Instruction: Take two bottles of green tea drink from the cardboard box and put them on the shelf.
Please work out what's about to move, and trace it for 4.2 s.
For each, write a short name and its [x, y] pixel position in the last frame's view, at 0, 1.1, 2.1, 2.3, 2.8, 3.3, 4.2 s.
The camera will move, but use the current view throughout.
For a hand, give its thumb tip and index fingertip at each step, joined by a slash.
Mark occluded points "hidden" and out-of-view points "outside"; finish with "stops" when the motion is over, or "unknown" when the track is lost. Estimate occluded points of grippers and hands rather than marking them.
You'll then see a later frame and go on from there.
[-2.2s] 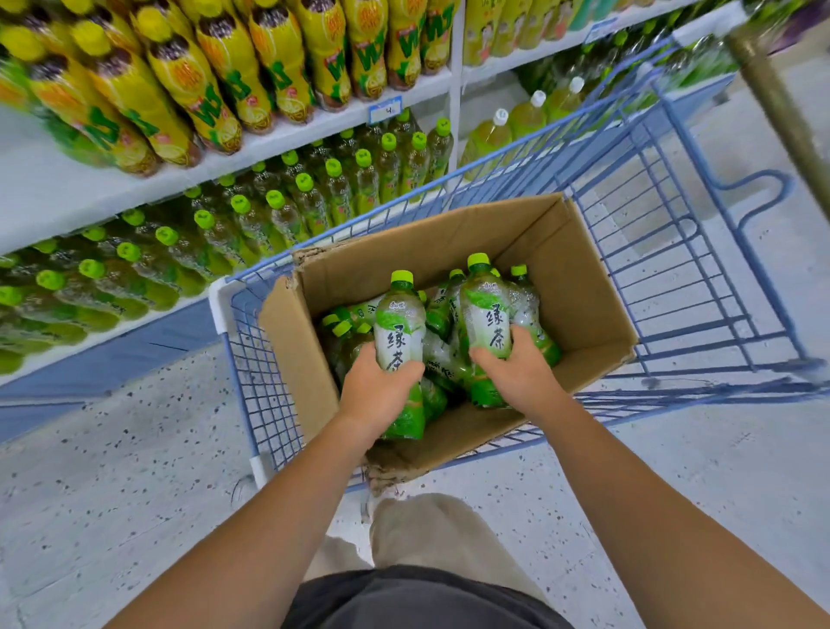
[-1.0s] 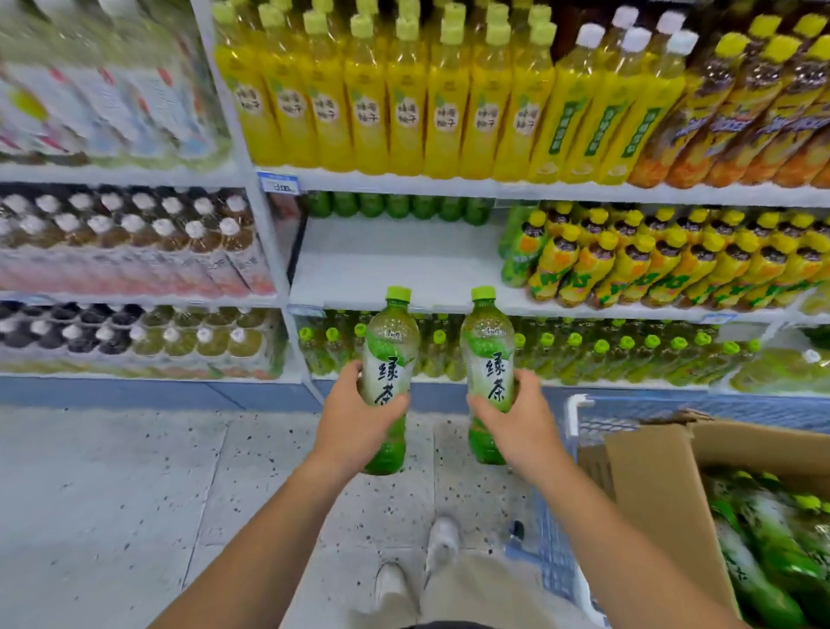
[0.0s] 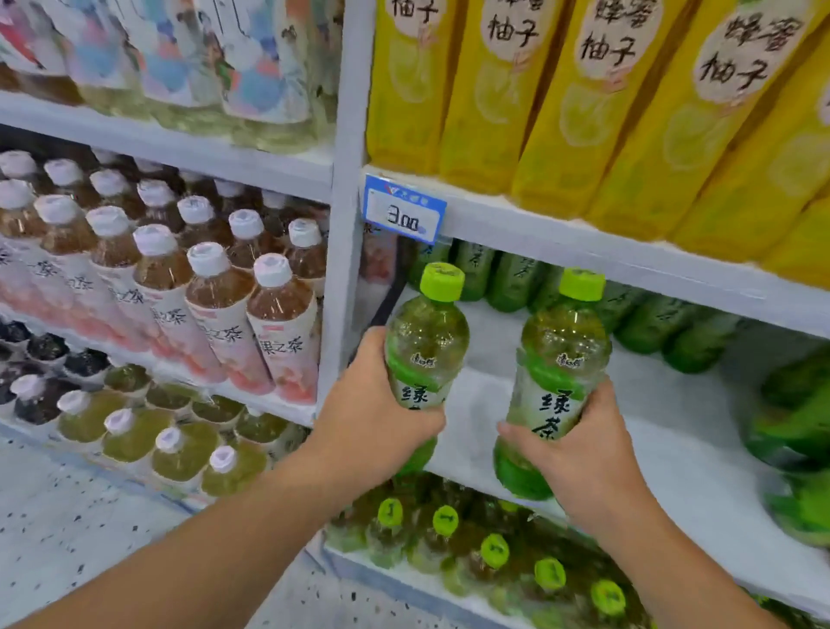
green tea bottle: [421, 367] [426, 322] [423, 259] [423, 258] [424, 253] [425, 256] [426, 290]
green tea bottle: [554, 386] [521, 342] [477, 266] [477, 267] [476, 260] [474, 262] [470, 292]
left hand: [445, 407]/[421, 348] [434, 373]/[417, 341] [419, 302]/[408, 275] [422, 302]/[411, 279] [422, 300]/[399, 272] [418, 313]/[402, 297] [450, 486]/[428, 450]
right hand: [494, 426]/[544, 376] [489, 408]/[499, 379] [461, 318]/[473, 291] [461, 317]/[476, 288] [458, 316]/[472, 290] [459, 316]/[468, 296] [563, 515]/[555, 497]

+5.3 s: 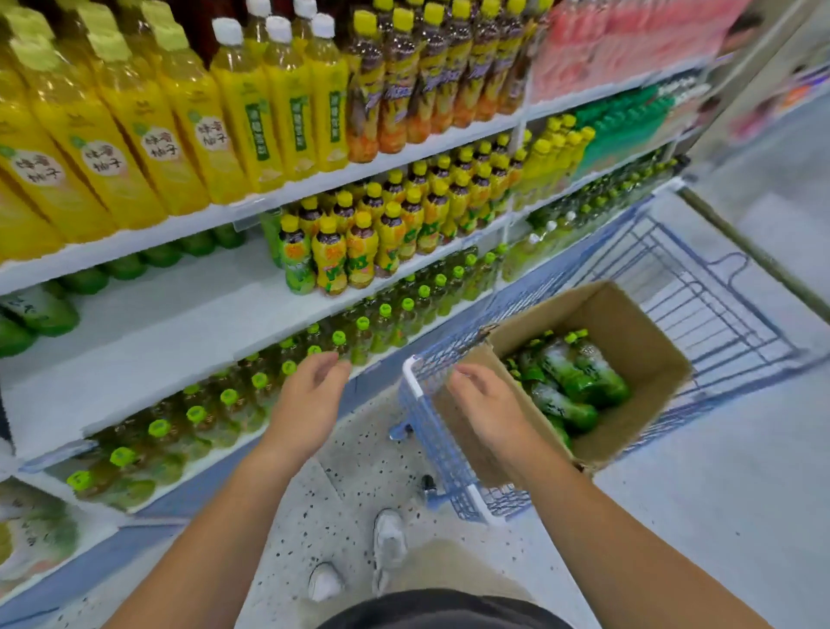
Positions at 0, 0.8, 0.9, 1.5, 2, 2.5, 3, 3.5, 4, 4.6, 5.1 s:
green tea bottle: [565, 370] [565, 370] [565, 370] [563, 367] [563, 369] [564, 368] [563, 358] [560, 354] [367, 397] [125, 439] [96, 374]
green tea bottle: [599, 371] [599, 371] [599, 371] [593, 363] [587, 370] [591, 362] [599, 356] [605, 352] [467, 348] [241, 359] [187, 326]
left hand: [344, 352]/[336, 343] [596, 356]/[566, 351] [598, 355]/[569, 352] [577, 363]/[553, 374] [580, 359]/[566, 369] [582, 367]/[560, 365] [573, 342]/[559, 349] [570, 338]/[556, 344] [381, 373]/[362, 375] [148, 416]/[121, 419] [122, 364]/[95, 362]
right hand: [452, 370]/[452, 365] [649, 369]/[639, 367] [650, 362]/[641, 361] [606, 373]/[608, 364] [596, 388]/[598, 369] [596, 372]/[593, 369] [594, 358]/[595, 364] [597, 357]/[599, 365] [454, 360]/[459, 360] [222, 382]/[231, 368] [172, 347]/[181, 335]

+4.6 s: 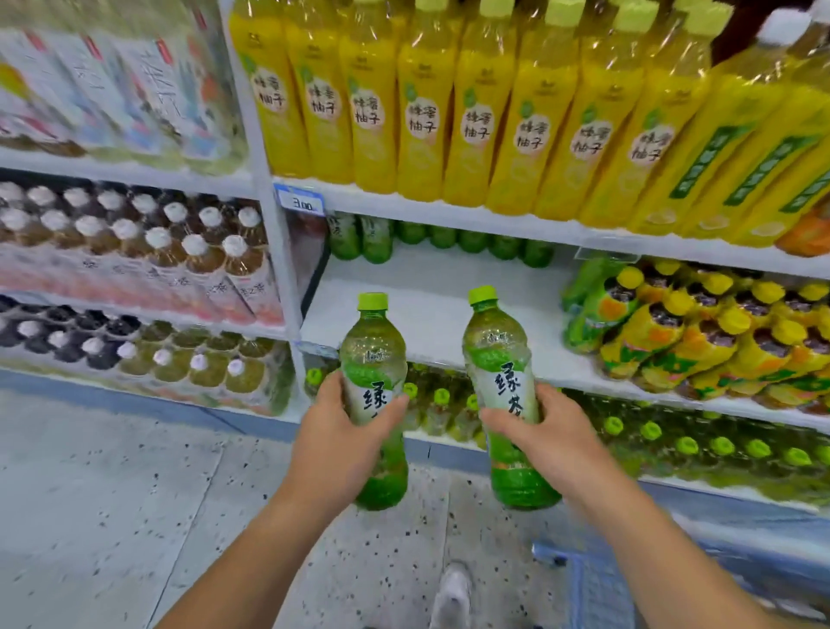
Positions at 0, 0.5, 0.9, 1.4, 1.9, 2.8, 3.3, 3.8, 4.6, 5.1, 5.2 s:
green tea bottle: [375, 399] [382, 313] [398, 289] [401, 276] [405, 247] [414, 224] [413, 225] [412, 223] [410, 239] stops
green tea bottle: [506, 396] [462, 317] [466, 294] [461, 291] [455, 259] [450, 231] [450, 229] [449, 228] [443, 243] stops
left hand: [406, 395]/[384, 379] [403, 320]/[388, 305] [412, 305]/[400, 282] [418, 319]/[402, 294] [413, 294]/[398, 274] [419, 262]/[405, 257] [419, 261]/[407, 252] [417, 261]/[405, 257] [413, 257]/[408, 261] [430, 323]/[426, 327] [432, 341]/[429, 344]
right hand: [481, 411]/[494, 400] [444, 330]/[455, 324] [442, 316]/[458, 300] [434, 323]/[454, 299] [437, 294]/[448, 277] [437, 258]/[449, 247] [438, 256]/[446, 239] [435, 258]/[444, 245] [448, 264]/[455, 265] [479, 335]/[477, 332] [492, 356]/[491, 351]

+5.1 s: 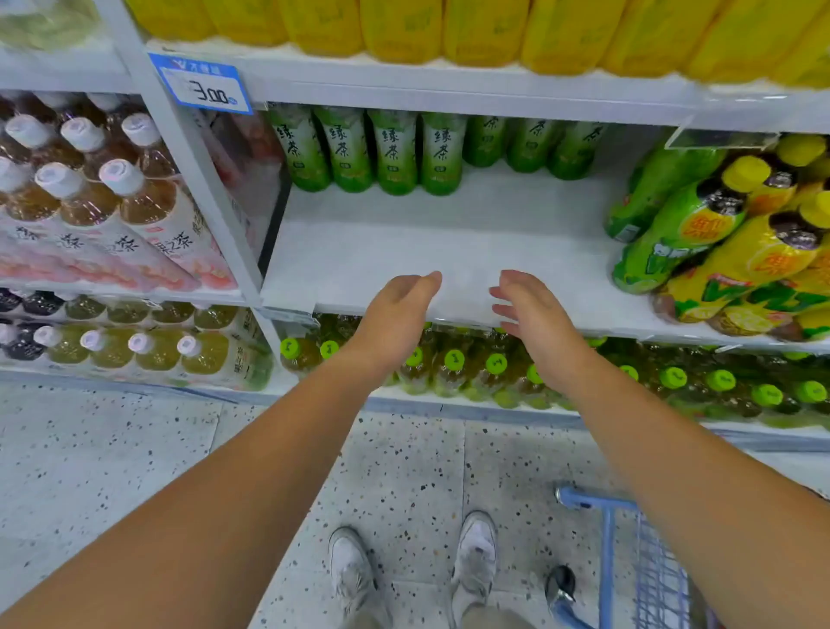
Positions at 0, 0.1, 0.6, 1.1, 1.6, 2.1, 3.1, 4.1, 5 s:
left hand: [435, 275]/[430, 280] [443, 305]/[436, 306] outside/[675, 549] unknown
right hand: [506, 285]/[501, 279] [531, 316]/[524, 307] outside unknown

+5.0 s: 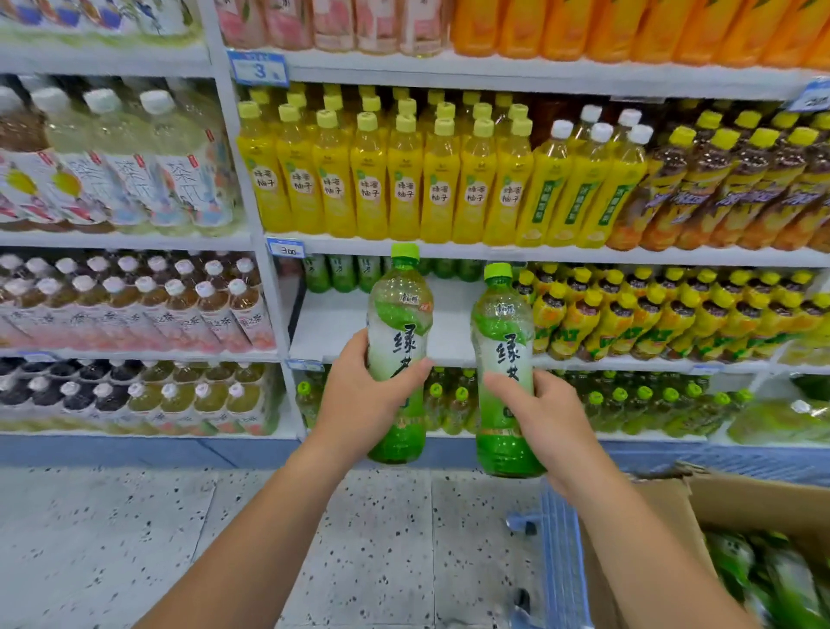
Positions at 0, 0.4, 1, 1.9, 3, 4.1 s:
green tea bottle: [398, 353] [387, 302] [406, 305] [412, 303] [421, 267] [420, 265]
green tea bottle: [504, 370] [467, 316] [453, 305] [452, 298] [451, 262] [450, 261]
left hand: [425, 359]/[405, 338] [404, 320]/[391, 296] [416, 315]/[410, 297] [422, 320]/[410, 306] [427, 281]/[411, 276] [425, 285]/[416, 284]
right hand: [483, 370]/[482, 375] [452, 328]/[458, 324] [441, 319]/[447, 309] [438, 323]/[446, 310] [442, 288]/[451, 279] [442, 286]/[446, 283]

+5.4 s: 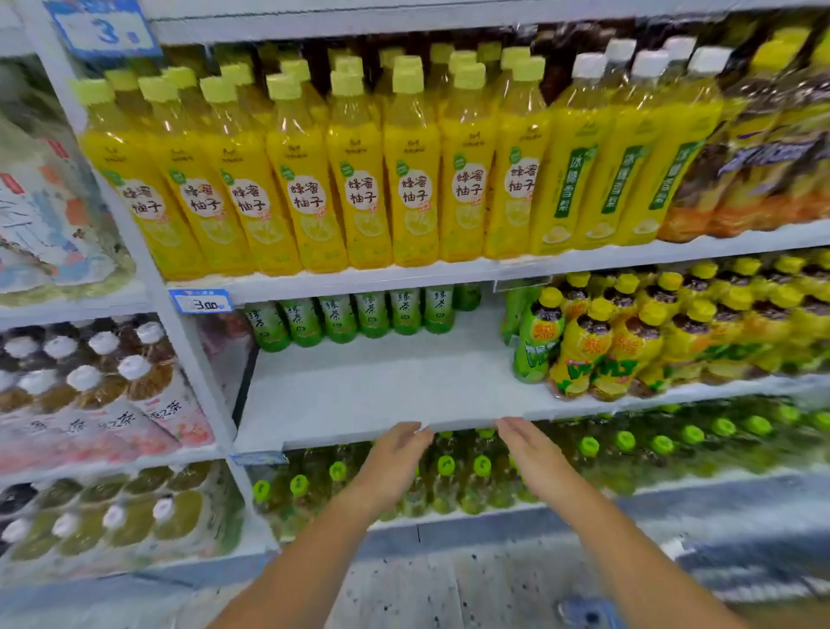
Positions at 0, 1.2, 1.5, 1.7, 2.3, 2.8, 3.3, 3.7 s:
left hand: [434, 427]/[428, 425] outside outside outside outside outside outside outside
right hand: [504, 423]/[501, 418] outside outside outside outside outside outside outside

